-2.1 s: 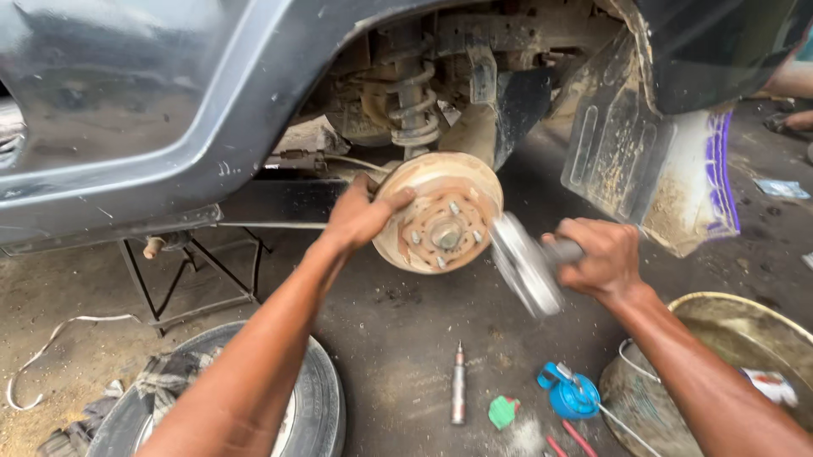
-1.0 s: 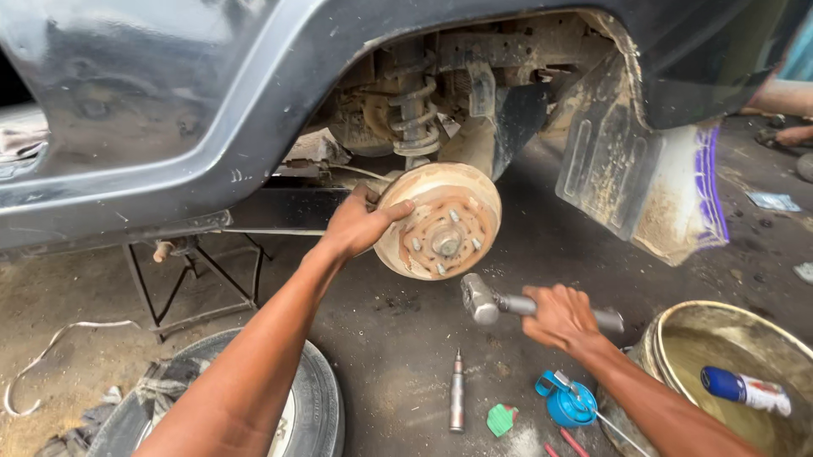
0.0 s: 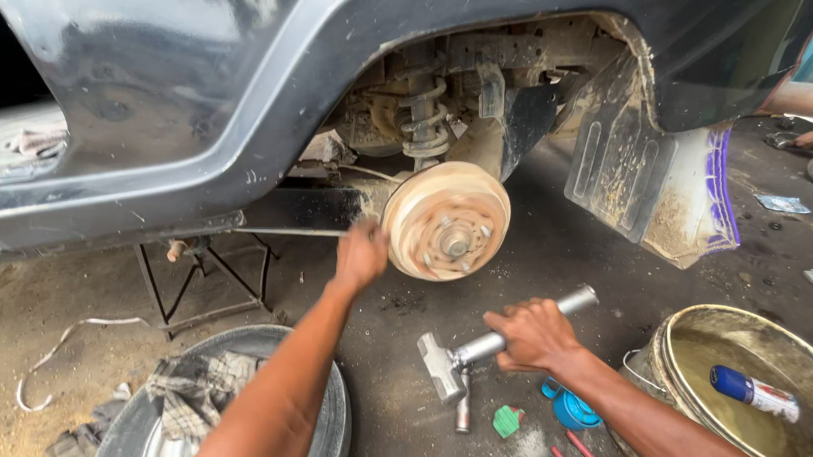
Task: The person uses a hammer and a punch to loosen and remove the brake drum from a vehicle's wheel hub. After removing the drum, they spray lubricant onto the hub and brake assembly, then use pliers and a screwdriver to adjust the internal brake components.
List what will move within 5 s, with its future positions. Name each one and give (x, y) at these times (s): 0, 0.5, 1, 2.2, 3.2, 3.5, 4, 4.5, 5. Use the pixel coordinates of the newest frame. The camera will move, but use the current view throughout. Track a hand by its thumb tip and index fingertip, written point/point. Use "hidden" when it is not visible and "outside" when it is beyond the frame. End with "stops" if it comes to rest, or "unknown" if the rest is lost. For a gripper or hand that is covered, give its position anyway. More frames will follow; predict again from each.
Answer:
steel hammer: (489, 344) (534, 312) (555, 280) (542, 314) (524, 310) (508, 397) outside stops
blue and white plastic container: (755, 392) (755, 392) (755, 392) (755, 392) (755, 392) (755, 392) (755, 392) (706, 372) (684, 377)
left hand: (384, 230)/(377, 223) (392, 209)/(379, 203) (401, 199)/(377, 185) (394, 203)/(386, 198) (386, 222)/(375, 226) (390, 260)/(378, 297) (471, 295)/(471, 326) (494, 331)/(476, 341) (476, 319)/(457, 328)
right hand: (510, 352)/(495, 322) (527, 284)/(544, 289) (562, 296)/(552, 270) (539, 294)/(545, 293) (532, 326)/(524, 300) (518, 403)/(510, 399) (627, 318)/(616, 315) (675, 369)/(713, 333) (658, 365)/(675, 370)

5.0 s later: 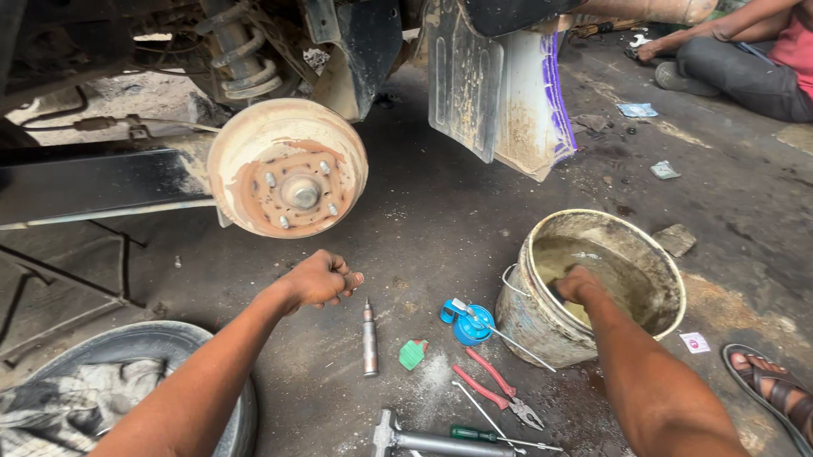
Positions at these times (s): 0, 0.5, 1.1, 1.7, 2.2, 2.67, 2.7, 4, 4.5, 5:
blue and white plastic container: (559, 289) (566, 285) (570, 281) (567, 283) (563, 285) (538, 245) (530, 235) (9, 149) (108, 164) (73, 151)
left hand: (365, 277)/(347, 290) (369, 281)/(344, 289) (356, 285)/(337, 289) (347, 292)/(330, 287) (354, 264)/(342, 259) (260, 194)/(257, 182) (252, 187)/(250, 173) (307, 210)/(313, 201) (315, 206)/(317, 193) (324, 217)/(326, 213)
right hand: (552, 282)/(567, 283) (570, 274)/(590, 281) (544, 285)/(562, 284) (544, 291)/(552, 287) (553, 281)/(569, 264) (554, 233)/(577, 222) (553, 227)/(575, 216) (298, 176)/(293, 122) (293, 172)/(320, 109) (300, 185)/(306, 94)

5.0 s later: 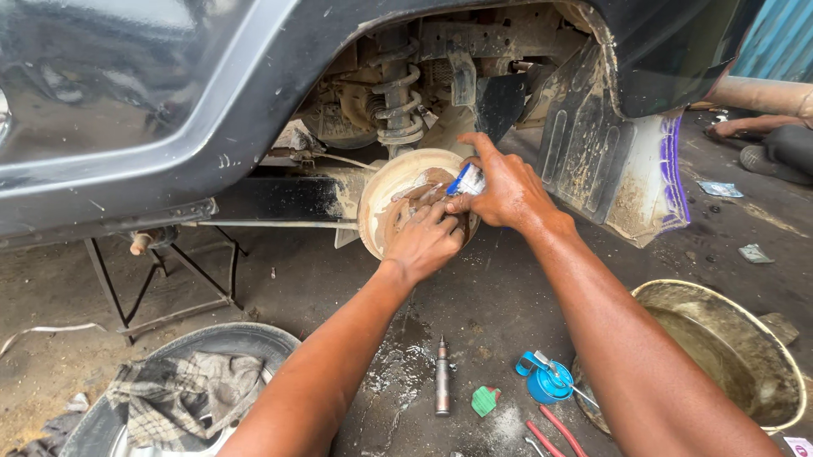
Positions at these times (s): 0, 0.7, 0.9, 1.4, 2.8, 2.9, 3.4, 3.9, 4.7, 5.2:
blue and white plastic container: (470, 187) (506, 176) (520, 190) (506, 184) (527, 187) (525, 186) (546, 194) (535, 193) (471, 191) (524, 212)
left hand: (448, 243)/(448, 239) (443, 239)/(457, 233) (444, 242)/(458, 239) (442, 243)/(449, 219) (441, 243)/(451, 220) (448, 247)/(452, 221) (440, 248)/(456, 238) (443, 275)/(463, 245) (414, 284)/(446, 239) (401, 300)/(441, 248)
right hand: (447, 213)/(465, 137) (462, 215)/(484, 146) (461, 213)/(487, 138) (462, 214)/(485, 147) (460, 207)/(470, 120) (453, 203)/(474, 119) (490, 217)/(507, 127) (477, 213)/(490, 126) (440, 212)/(440, 116) (466, 195)/(510, 127)

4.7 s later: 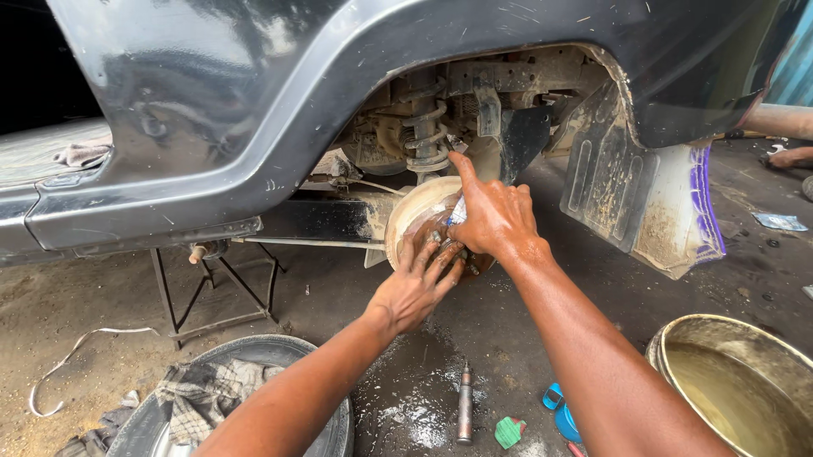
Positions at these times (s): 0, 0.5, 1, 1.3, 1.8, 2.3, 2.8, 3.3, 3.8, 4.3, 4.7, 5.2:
steel hammer: hidden hidden hidden hidden hidden hidden hidden hidden outside outside outside (544, 359)
blue and white plastic container: (460, 213) (509, 230) (503, 211) (462, 219) (522, 212) (523, 210) (534, 206) (561, 260) (728, 387) stops
left hand: (433, 303)/(463, 261) (420, 319)/(459, 270) (406, 323)/(447, 267) (413, 305)/(449, 260) (456, 290)/(479, 239) (457, 274)/(471, 249) (461, 262)/(464, 253) (436, 256)/(449, 248) (412, 312)/(413, 305) (402, 417)/(409, 405) (397, 411)/(401, 401) (401, 233)/(373, 219)
right hand: (455, 235)/(456, 150) (480, 220)/(521, 159) (495, 232)/(490, 158) (464, 242)/(457, 169) (520, 239)/(516, 167) (511, 234)/(519, 166) (486, 229)/(477, 156) (541, 249)/(558, 213) (614, 320)/(604, 290) outside outside (527, 376)/(542, 358)

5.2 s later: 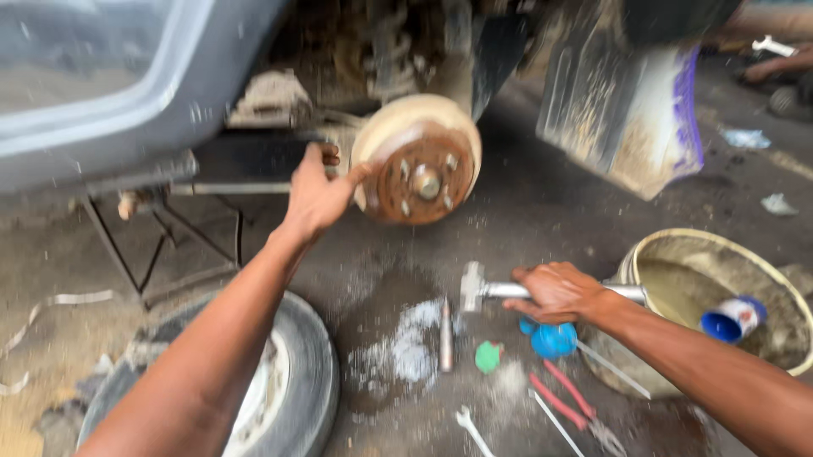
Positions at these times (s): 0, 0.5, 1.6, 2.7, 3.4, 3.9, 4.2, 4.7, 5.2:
steel hammer: (527, 291) (523, 199) (526, 223) (518, 247) (503, 257) (519, 234) (533, 244) (521, 229) (519, 251)
left hand: (366, 168)/(333, 155) (371, 137)/(352, 141) (363, 148)/(351, 161) (354, 187)/(349, 184) (363, 147)/(352, 153) (356, 153)/(347, 154) (370, 215)/(369, 219) (362, 158)/(353, 162) (366, 161)/(353, 168)
right hand: (509, 309)/(524, 291) (513, 231)/(521, 215) (516, 251)/(532, 226) (495, 272)/(511, 243) (486, 270)/(500, 243) (489, 260)/(514, 241) (505, 272)/(523, 247) (503, 259)/(519, 235) (508, 268)/(526, 237)

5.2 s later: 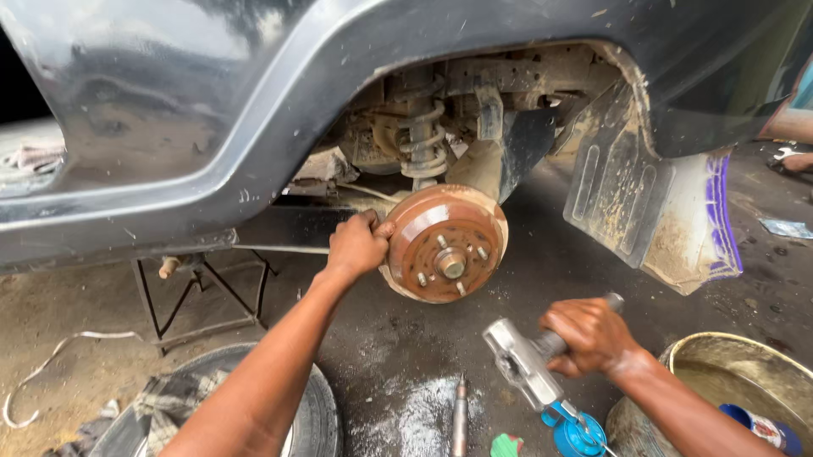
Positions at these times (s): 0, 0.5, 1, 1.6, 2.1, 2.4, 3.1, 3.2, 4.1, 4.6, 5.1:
steel hammer: (544, 348) (560, 313) (555, 329) (535, 353) (541, 309) (562, 335) (501, 362) (508, 331) (538, 290) (462, 362) (461, 303)
left hand: (391, 225)/(377, 230) (385, 226)/(373, 215) (372, 236)/(367, 237) (385, 218)/(380, 220) (380, 224)/(377, 222) (376, 241)/(377, 241) (378, 230)/(379, 221) stops
right hand: (528, 347)/(548, 315) (527, 317)/(556, 306) (522, 341)/(543, 318) (527, 344)/(538, 324) (524, 316)/(550, 312) (528, 340)/(552, 321) (487, 375)/(506, 341) (478, 347)/(503, 328) (513, 294)/(538, 286) (451, 372)/(485, 325) (428, 313)/(468, 300)

